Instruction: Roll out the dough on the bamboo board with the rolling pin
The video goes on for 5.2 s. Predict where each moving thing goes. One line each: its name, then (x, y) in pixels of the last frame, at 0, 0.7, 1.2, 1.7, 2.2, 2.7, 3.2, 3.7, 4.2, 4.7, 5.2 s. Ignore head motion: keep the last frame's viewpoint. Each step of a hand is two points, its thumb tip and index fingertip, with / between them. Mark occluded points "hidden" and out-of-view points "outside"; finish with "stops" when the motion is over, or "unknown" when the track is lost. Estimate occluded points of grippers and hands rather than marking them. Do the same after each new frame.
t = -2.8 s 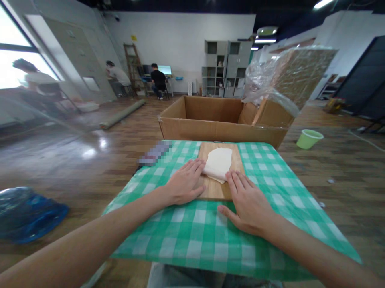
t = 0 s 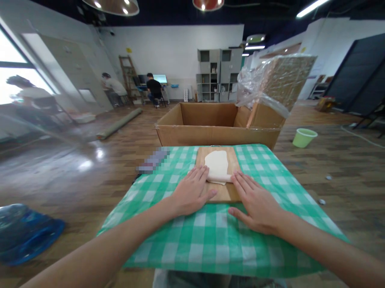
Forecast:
wooden rolling pin: (220, 178) (218, 165) (217, 154) (216, 153) (218, 163) (219, 177) (216, 184) (215, 184) (215, 183) (243, 161) (255, 157)
left hand: (216, 191)/(210, 171) (219, 160)/(212, 154) (217, 145)/(214, 137) (215, 142)/(213, 138) (219, 157)/(213, 155) (215, 186)/(211, 168) (212, 198)/(209, 170) (206, 209)/(206, 176) (201, 181)/(204, 173) (208, 160)/(202, 163) (214, 162)/(211, 160)
right hand: (229, 211)/(232, 179) (223, 165)/(227, 158) (224, 145)/(223, 143) (223, 148)/(221, 145) (225, 162)/(228, 158) (224, 208)/(229, 177) (219, 226)/(222, 187) (220, 207)/(222, 178) (226, 191)/(225, 187) (256, 174)/(260, 179) (261, 169)/(265, 179)

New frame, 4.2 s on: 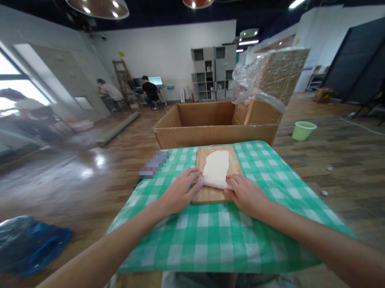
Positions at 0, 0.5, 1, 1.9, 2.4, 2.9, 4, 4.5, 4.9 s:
wooden rolling pin: (215, 183) (242, 159) (254, 154) (249, 182) stops
flat sheet of white dough: (216, 167) (216, 167) (216, 167) (213, 182) (217, 180) (215, 182) (216, 180) (218, 179) (219, 171)
left hand: (201, 181)/(204, 174) (208, 160)/(202, 163) (213, 162)/(210, 159) (216, 167)/(218, 171) (216, 168)/(214, 177) (212, 165)/(210, 177) (210, 165)/(210, 173) (208, 161)/(210, 170) (208, 161)/(209, 166)
right hand: (226, 189)/(225, 185) (256, 171)/(260, 176) (261, 165)/(265, 175) (226, 156)/(225, 153) (217, 153)/(228, 163) (213, 162)/(218, 167) (211, 171)/(217, 175) (211, 168)/(212, 171) (214, 158)/(214, 163)

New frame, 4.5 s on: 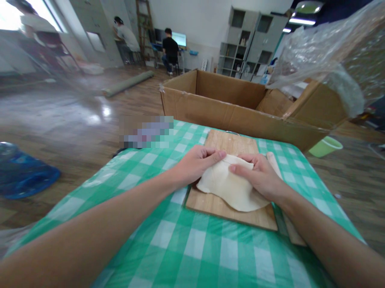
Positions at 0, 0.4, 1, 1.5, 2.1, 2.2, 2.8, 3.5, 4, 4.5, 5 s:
flat sheet of white dough: (232, 183) (236, 172) (228, 185) (227, 192) (230, 192) (230, 193) (230, 204) (227, 200) (220, 200) (217, 204) (220, 203)
left hand: (229, 154)/(225, 167) (228, 154)/(225, 161) (227, 150)/(227, 155) (225, 156)/(225, 162) (231, 153)/(229, 164) (231, 156)/(229, 164) (239, 161)/(227, 173) (233, 164)/(234, 162) (228, 160)/(227, 163) (231, 159)/(232, 161) (231, 161)/(228, 167)
right hand: (229, 166)/(227, 169) (237, 152)/(232, 157) (233, 157)/(228, 164) (231, 158)/(227, 158) (235, 155)/(230, 159) (235, 155)/(230, 158) (231, 160)/(227, 156) (234, 154)/(233, 155) (232, 157)/(232, 154) (227, 162)/(227, 166) (231, 164)/(223, 155)

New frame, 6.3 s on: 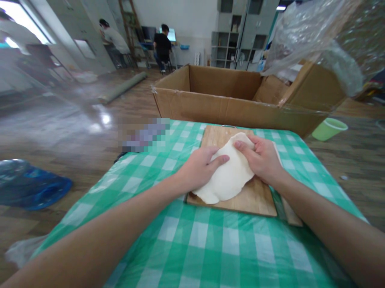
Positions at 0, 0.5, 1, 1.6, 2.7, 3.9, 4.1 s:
wooden rolling pin: (287, 202) (287, 202) (287, 202) (287, 202) (287, 202) (279, 174) (288, 152)
flat sheet of white dough: (226, 172) (243, 147) (278, 113) (228, 163) (225, 164) (232, 165) (232, 165)
left hand: (229, 157)/(225, 165) (226, 162)/(216, 168) (222, 160)/(223, 153) (225, 166)/(226, 153) (220, 179)/(224, 150) (219, 163)/(219, 148) (219, 163)/(220, 148)
right hand: (234, 143)/(234, 147) (256, 119)/(262, 136) (299, 90)/(282, 101) (225, 163)/(217, 165) (227, 191)/(225, 146) (264, 157)/(280, 165) (273, 136)/(276, 145)

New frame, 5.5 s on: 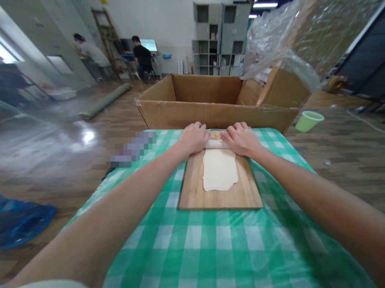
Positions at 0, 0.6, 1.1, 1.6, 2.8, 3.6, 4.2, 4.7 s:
wooden rolling pin: (217, 145) (216, 140) (216, 137) (219, 147) (219, 135) (220, 154) (219, 143) (219, 134)

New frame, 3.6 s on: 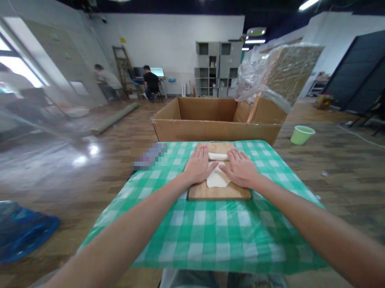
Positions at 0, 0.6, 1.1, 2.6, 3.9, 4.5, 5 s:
wooden rolling pin: (218, 157) (217, 152) (217, 147) (217, 151) (221, 152) (218, 152) (220, 155)
left hand: (217, 162)/(207, 147) (218, 153)/(210, 137) (216, 137)/(210, 134) (216, 154)/(210, 143) (220, 150)/(220, 153) (215, 145)/(211, 142) (216, 154)/(209, 145)
right hand: (220, 166)/(228, 152) (222, 148)/(224, 144) (218, 141)/(218, 140) (220, 158)/(224, 148) (221, 160)/(223, 152) (222, 154)/(223, 151) (224, 160)/(226, 154)

